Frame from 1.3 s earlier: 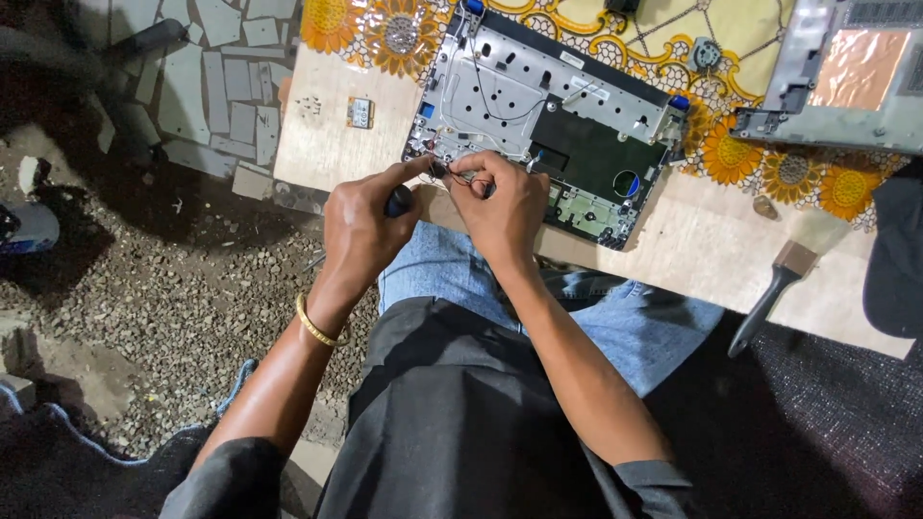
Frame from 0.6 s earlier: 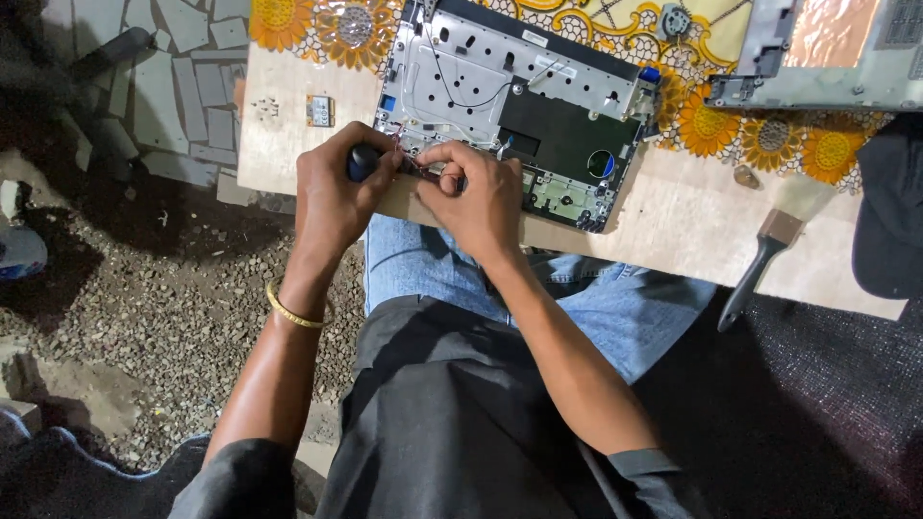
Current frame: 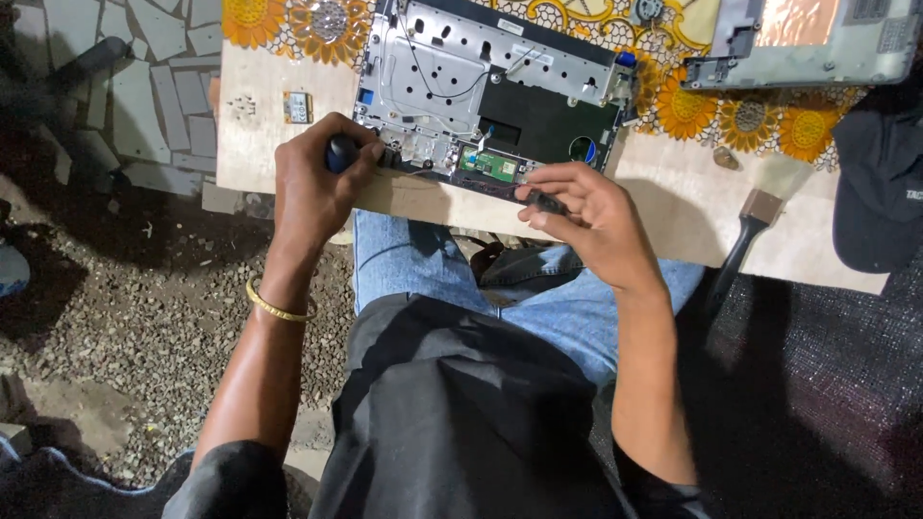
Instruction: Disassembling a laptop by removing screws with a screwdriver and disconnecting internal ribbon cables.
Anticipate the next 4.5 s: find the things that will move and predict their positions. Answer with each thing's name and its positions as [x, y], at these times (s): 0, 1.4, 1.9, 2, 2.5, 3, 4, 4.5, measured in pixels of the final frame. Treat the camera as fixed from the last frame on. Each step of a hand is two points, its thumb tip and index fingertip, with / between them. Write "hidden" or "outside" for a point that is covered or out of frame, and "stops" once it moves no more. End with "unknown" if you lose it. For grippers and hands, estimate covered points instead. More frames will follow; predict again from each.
blue-handled screwdriver: [340, 154] [339, 156] [339, 154] [338, 155] [338, 155] [336, 155] [341, 162] [306, 171]
small black speaker with red connector lead: [547, 202] [553, 182] [553, 190] [550, 191] [548, 201] [561, 203] stops
left hand: [379, 151]/[376, 143] [376, 156]/[375, 147] [376, 156]/[374, 147] [376, 156]/[374, 147] [375, 156]/[373, 149] [376, 158]/[372, 149] [369, 171]/[380, 151] [371, 160]/[393, 158]
right hand: [528, 217]/[526, 173] [549, 186]/[547, 154] [551, 192]/[527, 166] [551, 198]/[530, 172] [549, 203]/[523, 192] [548, 195]/[530, 184] [555, 198]/[532, 185] [556, 194]/[533, 181]

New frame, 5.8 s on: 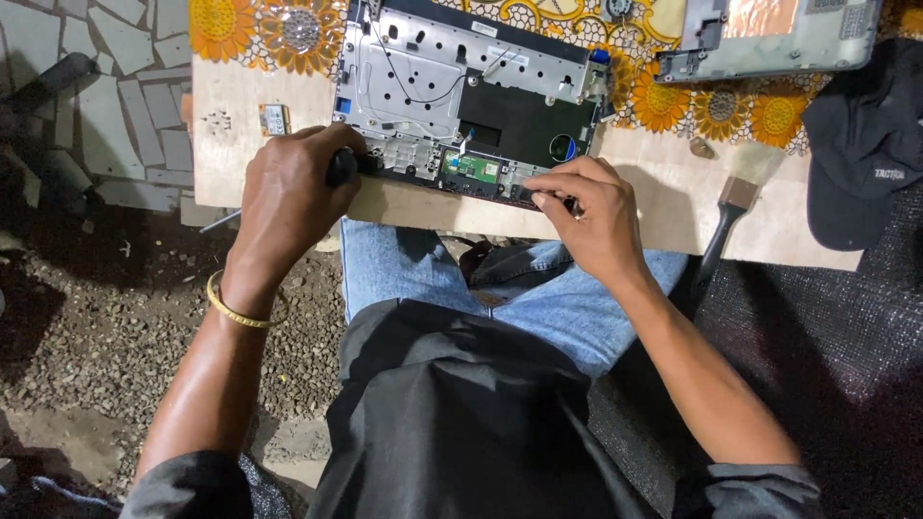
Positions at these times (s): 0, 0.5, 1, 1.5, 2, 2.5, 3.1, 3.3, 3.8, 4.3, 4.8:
small black speaker with red connector lead: [551, 200] [549, 200] [549, 199] [554, 201] [550, 202] [552, 198] [577, 203] [561, 193] [556, 194] stops
right hand: [542, 192]/[523, 178] [540, 195]/[522, 181] [546, 200]/[526, 186] [547, 200]/[530, 189] [539, 208]/[528, 191] [542, 199]/[530, 178] [557, 210]/[567, 194] [564, 196]/[576, 187] [549, 193]/[558, 176] [541, 203]/[552, 186] [544, 197]/[543, 191]

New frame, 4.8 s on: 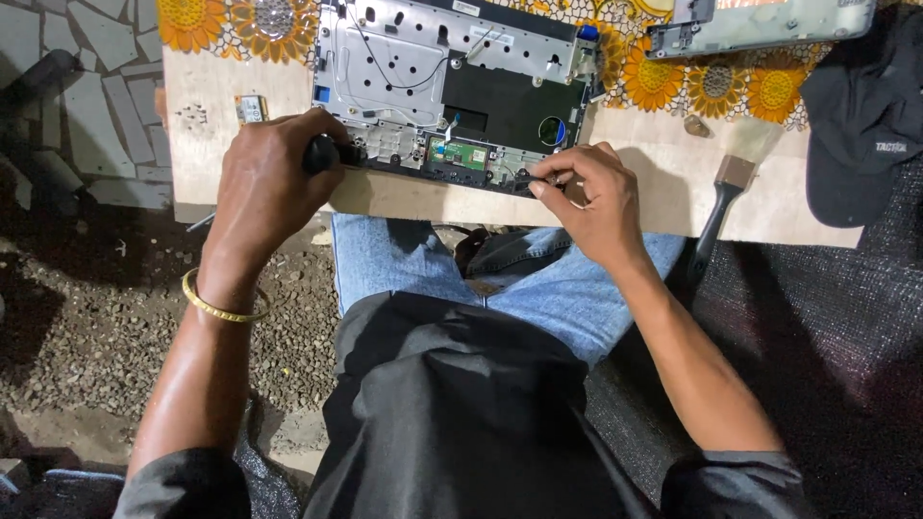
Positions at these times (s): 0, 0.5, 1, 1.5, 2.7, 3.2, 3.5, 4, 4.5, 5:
blue-handled screwdriver: [283, 176] [284, 172] [282, 173] [284, 171] [286, 177] [268, 220] [296, 215] stops
left hand: [333, 172]/[348, 146] [331, 171]/[348, 145] [332, 170]/[348, 143] [333, 170]/[349, 141] [328, 171]/[345, 132] [296, 197]/[290, 182] [326, 205]/[319, 176] [329, 202]/[321, 164] [326, 202]/[313, 160] [328, 203]/[318, 169]
right hand: [534, 182]/[533, 175] [536, 172]/[535, 169] [524, 193]/[528, 168] [528, 188]/[535, 179] [538, 185]/[548, 188] [471, 170]/[481, 159] [347, 173]/[341, 147] [342, 162]/[332, 147] stops

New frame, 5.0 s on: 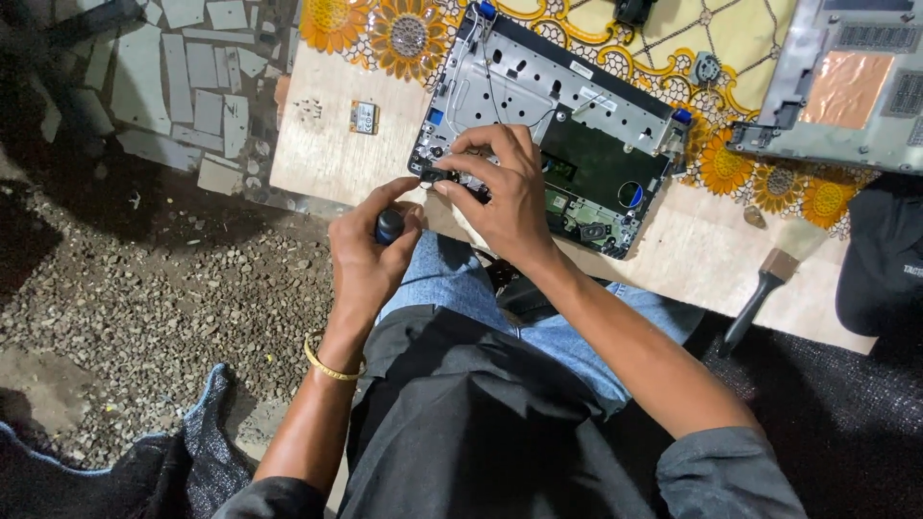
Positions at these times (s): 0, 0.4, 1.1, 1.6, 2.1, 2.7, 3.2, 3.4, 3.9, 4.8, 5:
blue-handled screwdriver: [388, 226] [387, 222] [379, 208] [380, 220] [383, 226] [383, 217] [381, 211] [397, 181] [400, 184] [388, 214] [391, 208]
small black speaker with red connector lead: [594, 232] [594, 232] [594, 232] [594, 232] [604, 238] [650, 240] [626, 237] [625, 237] [623, 235] [596, 228] [594, 231]
small black wired speaker: [437, 174] [436, 176] [425, 184] [412, 169] [421, 173] [429, 169] [435, 168] [453, 173] [449, 172] [438, 171] [444, 176]
left hand: [417, 216]/[419, 183] [420, 211]/[419, 182] [422, 197]/[411, 185] [406, 174]/[400, 159] [410, 165]/[399, 157] [425, 169]/[408, 169] [426, 167]/[412, 170] [444, 172]/[433, 168] [434, 172]/[435, 157] [421, 176]/[419, 173] [428, 182]/[425, 176]
right hand: [435, 181]/[437, 168] [436, 182]/[438, 170] [473, 195]/[481, 154] [565, 226]/[590, 196] [600, 243]/[615, 235] [641, 250]/[664, 239] [617, 248]/[637, 237] [616, 248]/[636, 238] [618, 246]/[639, 236] [592, 239]/[609, 228] [590, 239]/[607, 228]

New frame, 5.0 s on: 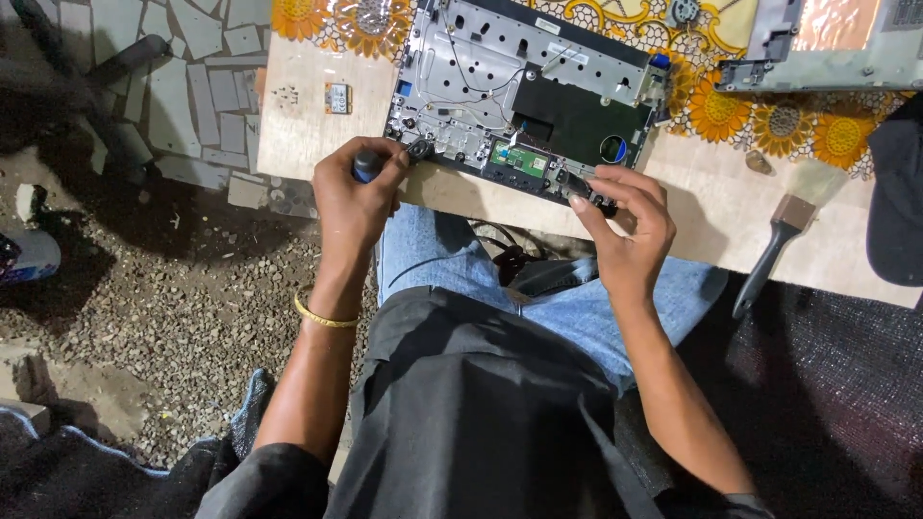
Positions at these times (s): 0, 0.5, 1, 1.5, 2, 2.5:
blue-handled screwdriver: [371, 187] [398, 176] [384, 174] [382, 184] [357, 175] [357, 181]
small black speaker with red connector lead: [578, 186] [593, 181] [594, 178] [598, 180] [592, 182] [590, 180]
small black wired speaker: [418, 150] [443, 153] [438, 150] [446, 156] [422, 145] [420, 152]
left hand: [403, 158]/[399, 152] [430, 158]/[431, 148] [418, 163]/[413, 133] [432, 164]/[446, 146] [405, 150]/[418, 135] [406, 159]/[421, 144]
right hand: [572, 194]/[588, 180] [583, 187]/[602, 174] stops

